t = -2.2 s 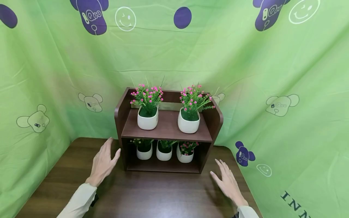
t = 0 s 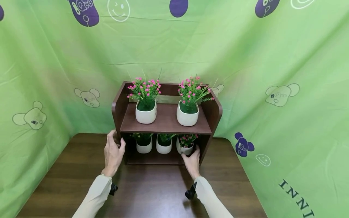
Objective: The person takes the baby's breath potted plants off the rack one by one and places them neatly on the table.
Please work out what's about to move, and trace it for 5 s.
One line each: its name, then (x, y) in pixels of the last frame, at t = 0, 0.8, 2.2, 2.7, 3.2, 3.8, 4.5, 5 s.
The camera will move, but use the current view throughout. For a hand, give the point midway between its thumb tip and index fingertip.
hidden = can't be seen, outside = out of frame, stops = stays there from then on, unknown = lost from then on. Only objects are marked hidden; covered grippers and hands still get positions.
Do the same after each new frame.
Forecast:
white pot with pink flowers: (185, 145) (186, 144) (188, 147) (189, 150) (190, 157) (191, 167) (192, 174) (192, 176)
right hand: (199, 148) (196, 146) (197, 151) (198, 155) (197, 164) (199, 175) (201, 182) (201, 184)

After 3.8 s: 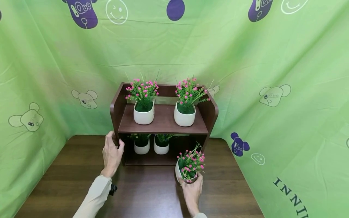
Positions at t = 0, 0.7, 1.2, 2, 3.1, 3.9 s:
white pot with pink flowers: (189, 167) (189, 173) (190, 175) stops
right hand: (196, 175) (198, 181) (198, 183) (199, 185) (185, 195) (173, 176)

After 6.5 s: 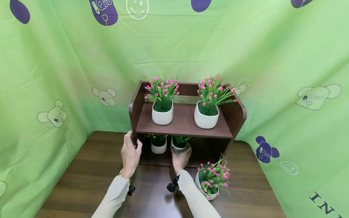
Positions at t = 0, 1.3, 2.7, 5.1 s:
white pot with blue flowers: (180, 144) (181, 147) (183, 169) outside
right hand: (190, 146) (189, 149) (192, 174) outside

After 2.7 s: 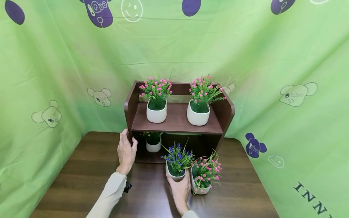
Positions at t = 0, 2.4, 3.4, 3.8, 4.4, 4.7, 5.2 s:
white pot with blue flowers: (177, 165) (227, 210) (236, 178) (234, 175) stops
right hand: (186, 170) (237, 216) (245, 188) (243, 182) (242, 183) (243, 183) (246, 188)

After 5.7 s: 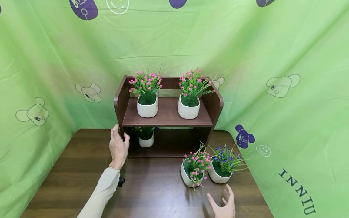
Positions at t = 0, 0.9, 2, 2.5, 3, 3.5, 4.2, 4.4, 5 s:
right hand: (228, 189) (193, 196) (170, 163) (163, 151) (161, 143) (157, 140) (155, 135) stops

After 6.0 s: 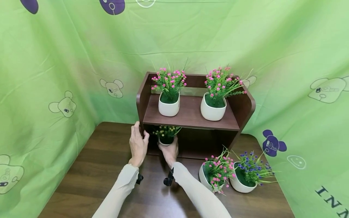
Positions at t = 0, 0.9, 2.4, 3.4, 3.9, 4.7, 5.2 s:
white pot with yellow flowers: (166, 136) (172, 147) (184, 172) (183, 174) stops
right hand: (175, 138) (182, 148) (192, 174) (191, 178) (192, 178) (201, 191) (206, 191)

